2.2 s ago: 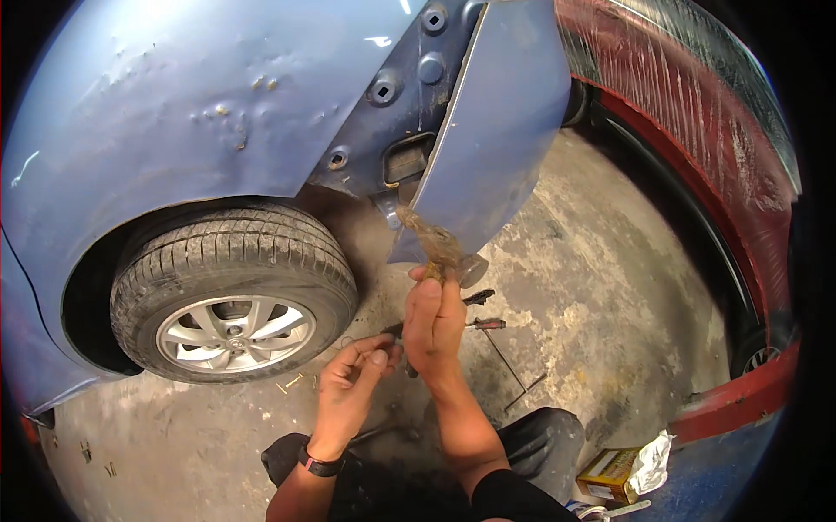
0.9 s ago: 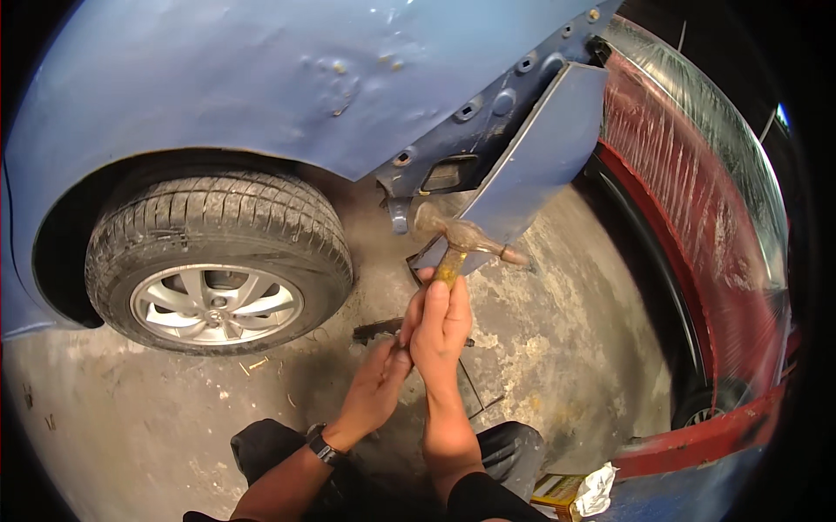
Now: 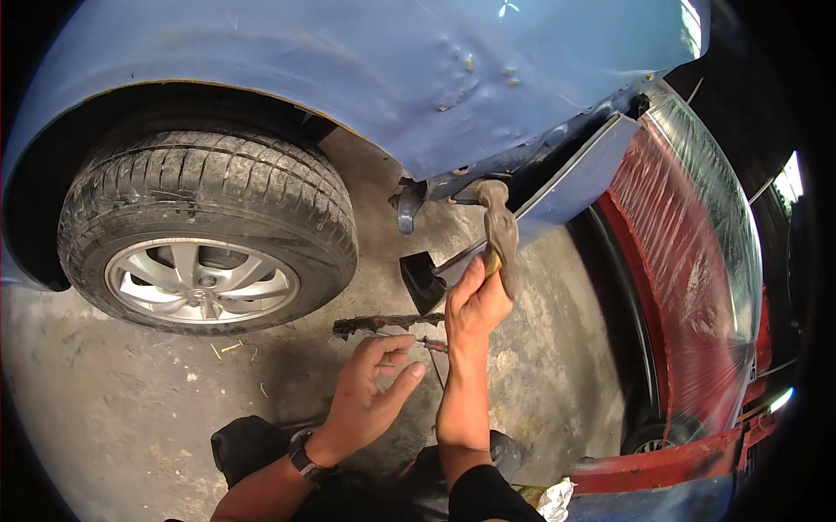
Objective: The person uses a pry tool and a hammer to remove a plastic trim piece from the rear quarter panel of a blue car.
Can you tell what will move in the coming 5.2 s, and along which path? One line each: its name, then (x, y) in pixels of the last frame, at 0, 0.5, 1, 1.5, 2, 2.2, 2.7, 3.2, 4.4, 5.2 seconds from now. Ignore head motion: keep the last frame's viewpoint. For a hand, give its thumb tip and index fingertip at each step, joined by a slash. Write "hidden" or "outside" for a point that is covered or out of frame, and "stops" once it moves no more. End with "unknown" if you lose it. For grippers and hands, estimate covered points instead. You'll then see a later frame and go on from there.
hammer with yellow and black handle: (494, 256) (488, 235) (496, 247) (498, 261) (472, 232) (486, 254) (504, 273) (465, 233) (468, 333) (491, 259)
left hand: (421, 369)/(409, 341) (425, 374)/(413, 344) (427, 376)/(413, 344) (409, 360)/(400, 332) (422, 368)/(409, 337) (419, 368)/(407, 338) (409, 360)/(404, 334) (411, 361)/(405, 333) (415, 203)/(405, 178) (377, 312)/(380, 293)
right hand: (468, 252)/(484, 244) (471, 243)/(482, 237) (475, 250)/(481, 251) (469, 261)/(467, 272) (451, 250)/(454, 262) (462, 263)/(463, 269) (466, 257)/(463, 271) (453, 245)/(448, 256) (460, 344)/(448, 335) (477, 257)/(467, 258)

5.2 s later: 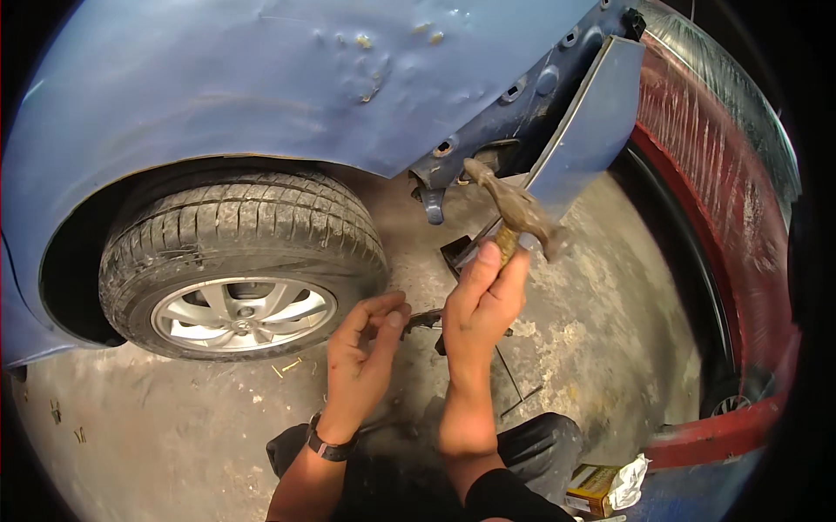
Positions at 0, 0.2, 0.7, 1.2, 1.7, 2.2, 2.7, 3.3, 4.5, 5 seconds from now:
hammer with yellow and black handle: (506, 240) (485, 218) (521, 242) (487, 216) (513, 241) (482, 220) (498, 251) (560, 324) (494, 332) (485, 293)
left hand: (397, 317)/(400, 296) (390, 315)/(395, 296) (397, 322)/(397, 298) (408, 327)/(401, 298) (410, 327)/(401, 296) (416, 329)/(405, 296) (409, 320)/(398, 291) (397, 213)/(387, 204) (426, 147)/(395, 158) (416, 292)/(406, 291)
right hand: (487, 241)/(481, 244) (474, 233)/(470, 242) (489, 235)/(483, 247) (478, 235)/(474, 247) (491, 239)/(485, 252) (475, 238)/(476, 254) (472, 255)/(477, 262) (557, 329)/(535, 338) (488, 340)/(478, 336) (470, 297)/(473, 287)

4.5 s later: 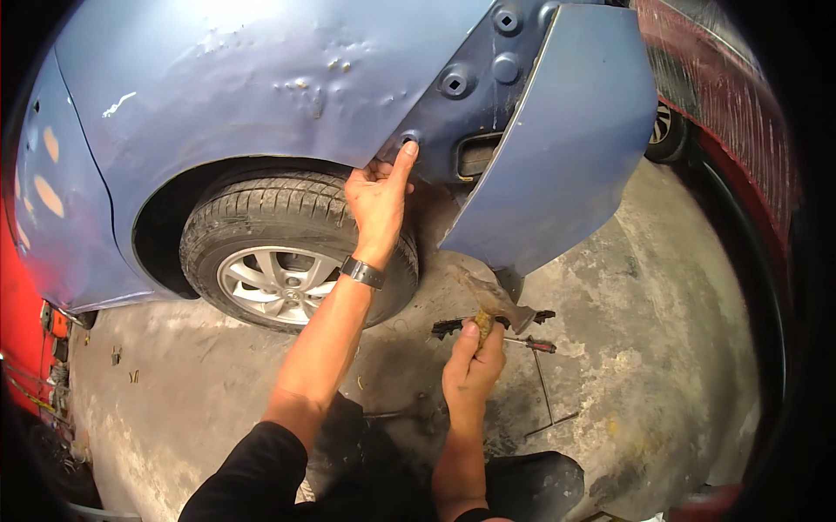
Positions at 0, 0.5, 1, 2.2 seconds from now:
hammer with yellow and black handle: (485, 321) (475, 279) (456, 218) (494, 264)
left hand: (412, 146)/(397, 158) (407, 269)/(404, 270) (379, 304)/(378, 299) (378, 359)/(390, 334)
right hand: (473, 326)/(471, 324) (456, 280)/(467, 273) (437, 216)/(456, 208) (475, 260)/(473, 265)

